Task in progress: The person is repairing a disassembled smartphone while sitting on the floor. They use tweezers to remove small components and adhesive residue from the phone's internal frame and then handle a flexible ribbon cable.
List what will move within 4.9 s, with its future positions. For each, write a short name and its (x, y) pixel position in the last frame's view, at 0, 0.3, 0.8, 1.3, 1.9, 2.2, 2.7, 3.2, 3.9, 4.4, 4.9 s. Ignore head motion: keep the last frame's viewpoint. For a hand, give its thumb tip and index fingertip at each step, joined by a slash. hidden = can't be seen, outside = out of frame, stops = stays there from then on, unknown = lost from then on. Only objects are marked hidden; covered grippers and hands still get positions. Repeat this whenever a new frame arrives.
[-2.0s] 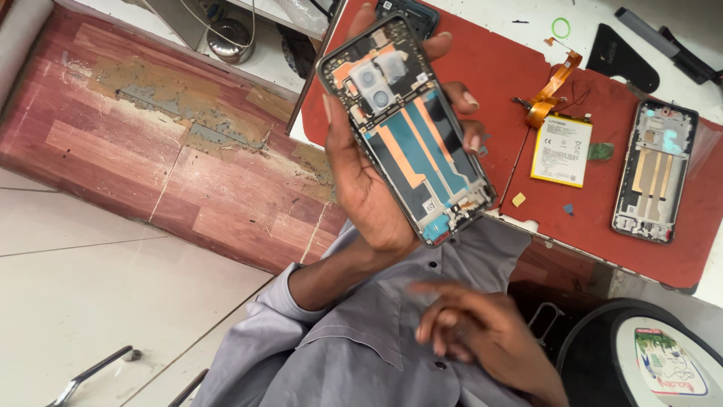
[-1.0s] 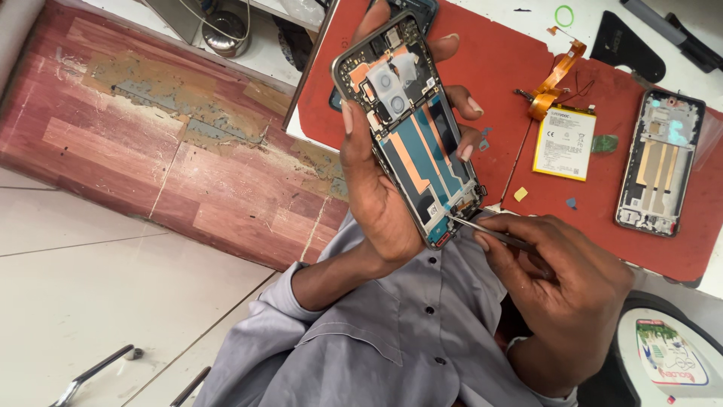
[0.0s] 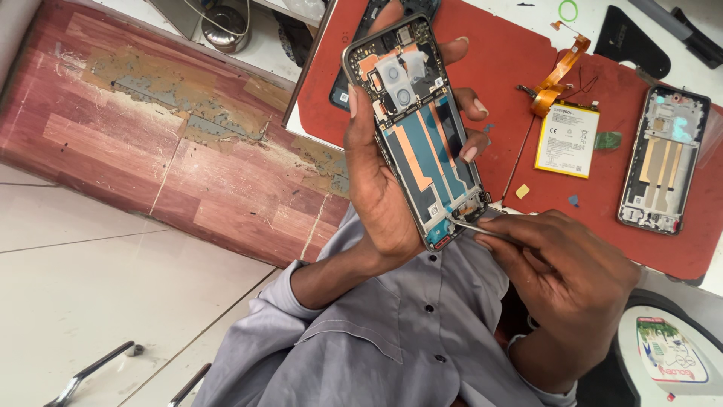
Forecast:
metal tweezers: (490, 233) (484, 232) (482, 231) (480, 231) (481, 233) (482, 232) (481, 233) (478, 233) (471, 232) (465, 233) (470, 237)
left hand: (342, 97)/(391, 48) (344, 96)/(393, 47) (340, 95)/(391, 46) (344, 100)/(405, 54) (342, 100)/(403, 55) (341, 101)/(398, 54) (344, 105)/(407, 60) (347, 103)/(399, 52) (346, 102)/(409, 61) (338, 106)/(395, 49) (349, 105)/(394, 56)
right hand: (480, 234)/(500, 216) (479, 231)/(499, 214) (477, 228)/(499, 213) (476, 231)/(500, 217) (477, 229)/(497, 219) (477, 229)/(499, 220) (476, 230)/(499, 219) (476, 233)/(493, 223) (472, 233)/(488, 217) (475, 231)/(489, 232) (480, 230)/(492, 233)

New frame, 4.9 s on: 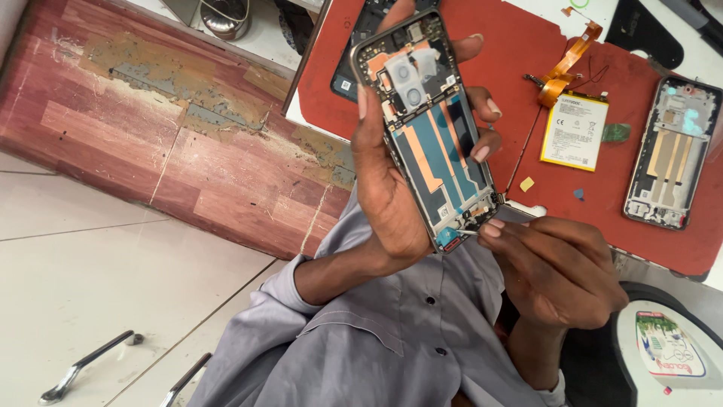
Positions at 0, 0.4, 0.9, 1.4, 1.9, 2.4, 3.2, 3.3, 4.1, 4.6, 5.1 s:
open smartphone frame with camera module: (427, 131) (421, 131) (419, 129) (412, 129) (414, 130) (416, 130) (414, 129) (421, 128) (435, 131) stops
metal tweezers: (474, 233) (472, 243) (491, 268) (482, 230) (476, 234) (465, 238) (486, 276) (517, 281) (595, 230) hidden hidden
blue protective film piece: (447, 235) (444, 240) (444, 233) (446, 233) (446, 233) (444, 238) hidden hidden hidden (536, 213) (552, 203)
left hand: (353, 96)/(400, 46) (344, 100)/(395, 43) (332, 97)/(404, 38) (326, 114)/(433, 70) (330, 123)/(411, 63) (333, 132)/(395, 58) (327, 98)/(402, 31) (329, 91)/(397, 22) (354, 80)/(422, 36) (357, 81)/(413, 36) (355, 83)/(408, 38)
right hand: (484, 226)/(497, 229) (487, 237)/(494, 242) (498, 259)/(513, 254) (482, 231)/(504, 216) (476, 235)/(502, 222) (469, 238)/(486, 225) (486, 262)/(503, 255) (526, 260)/(537, 253) (574, 189)/(574, 213) (550, 203)/(552, 208) (584, 181)/(597, 165)

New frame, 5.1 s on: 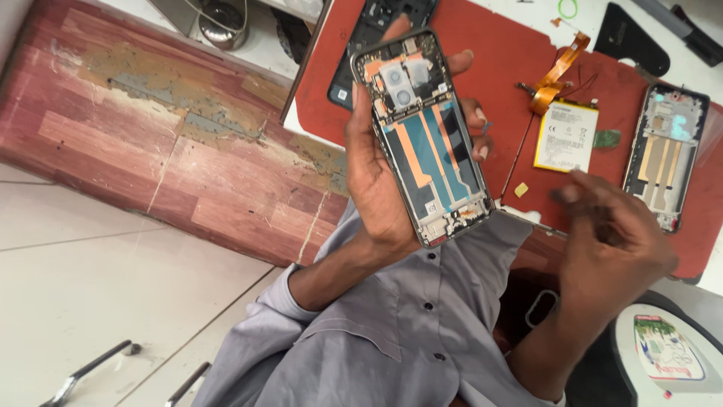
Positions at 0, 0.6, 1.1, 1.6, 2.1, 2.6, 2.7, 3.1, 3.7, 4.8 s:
open smartphone frame with camera module: (423, 138) (423, 138) (428, 136) (425, 135) (425, 137) (429, 138) (429, 138) (427, 139) (377, 231) (379, 245)
metal tweezers: hidden (634, 217) (498, 231) (478, 227) (473, 231) (472, 231) (473, 231) (472, 230) (470, 236) (466, 230)
blue protective film piece: (544, 207) (564, 194) stops
left hand: (348, 92)/(399, 47) (350, 94)/(403, 39) (345, 105)/(398, 45) (344, 111)/(402, 46) (347, 112)/(401, 41) (352, 111)/(465, 91) (352, 109)/(465, 92) (347, 119)/(428, 62) (322, 326)/(269, 237) (330, 346)/(275, 267)
right hand: (576, 184)/(588, 168) (607, 201)/(622, 179) (510, 240)/(523, 214) (492, 227)/(505, 217) (478, 230)/(495, 221) (482, 235)/(497, 225) (478, 229)/(496, 220) (482, 236)/(499, 224) (479, 243)/(484, 228) (473, 242)/(478, 224)

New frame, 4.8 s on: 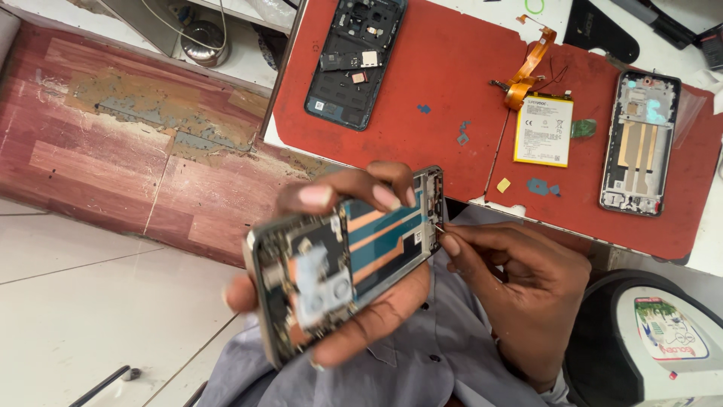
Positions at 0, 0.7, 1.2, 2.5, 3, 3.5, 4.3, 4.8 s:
open smartphone frame with camera module: (350, 254) (372, 145) (386, 142) (390, 143) stops
metal tweezers: (443, 231) (448, 241) (451, 250) (491, 247) (488, 244) (437, 242) hidden hidden
left hand: (305, 360)/(247, 286) (275, 141)/(319, 75) (289, 143)/(328, 64) (302, 147)/(411, 97) (309, 146)/(348, 74) (316, 144)/(353, 80) stops
right hand: (451, 242)/(454, 224) (490, 234)/(506, 222) (458, 258)/(473, 240) (441, 257)/(454, 232) (448, 259)/(448, 232) (451, 251)/(453, 231) (442, 248)/(451, 227) (439, 244)/(447, 224)

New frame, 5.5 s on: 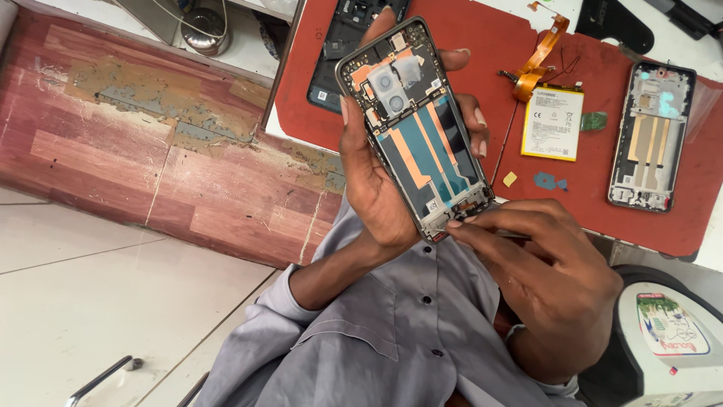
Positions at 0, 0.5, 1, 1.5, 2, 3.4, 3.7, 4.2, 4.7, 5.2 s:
open smartphone frame with camera module: (416, 130) (421, 131) (283, 121) (267, 128) (277, 133) (286, 133) (286, 132) (379, 124) (357, 106) (331, 107)
metal tweezers: hidden hidden (490, 157) (417, 94) (500, 140) (500, 140) (500, 140) (480, 172) (460, 205) (447, 201)
small black circuit board: (339, 50) (339, 50) (339, 50) (339, 50) (339, 50) (313, 58) (305, 39) stops
left hand: (335, 100)/(382, 43) (348, 106)/(391, 51) (197, 110)/(221, 40) (188, 116)/(203, 50) (198, 116)/(220, 50) (209, 117)/(234, 51) (207, 112)/(231, 46) (292, 69)/(356, 8) (265, 83)/outside (251, 143)/(293, 28)
right hand: (464, 242)/(464, 218) (475, 246)/(458, 220) (505, 164)/(508, 145) (408, 118)/(407, 98) (388, 67)/(377, 15) (374, 106)/(371, 90) (389, 90)/(393, 77) (459, 118)/(460, 98) (474, 206)/(482, 186) (435, 200)/(448, 181)

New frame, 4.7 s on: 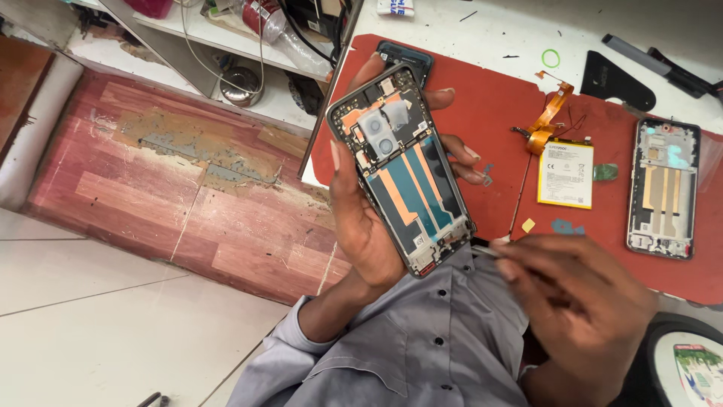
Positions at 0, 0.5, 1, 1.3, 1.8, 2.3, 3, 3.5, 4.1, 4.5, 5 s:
open smartphone frame with camera module: (401, 170) (382, 174) (401, 166) (409, 168) (429, 173) (423, 172) (429, 174) (426, 174) (439, 180) (440, 181) (447, 187)
metal tweezers: (490, 253) (478, 250) (476, 236) (478, 237) (483, 240) (457, 236) (457, 236) (454, 230) (476, 254) (474, 257) (476, 203)
left hand: (328, 154)/(378, 82) (319, 207)/(350, 108) (342, 166)/(377, 93) (355, 159)/(393, 95) (373, 130)/(428, 89) (366, 123)/(422, 89) (377, 121)/(428, 90) (373, 124)/(426, 84) (407, 126)/(444, 91) (411, 125)/(448, 87) (406, 127)/(457, 101)
right hand: (505, 256)/(512, 238) (467, 249)/(479, 232) (475, 239)/(493, 218) (473, 241)/(491, 213) (476, 247)/(491, 220) (470, 244)/(484, 229) (474, 236)/(479, 221) (469, 227)/(479, 215) (446, 247)/(454, 219) (445, 247)/(449, 223) (485, 212)/(497, 190)

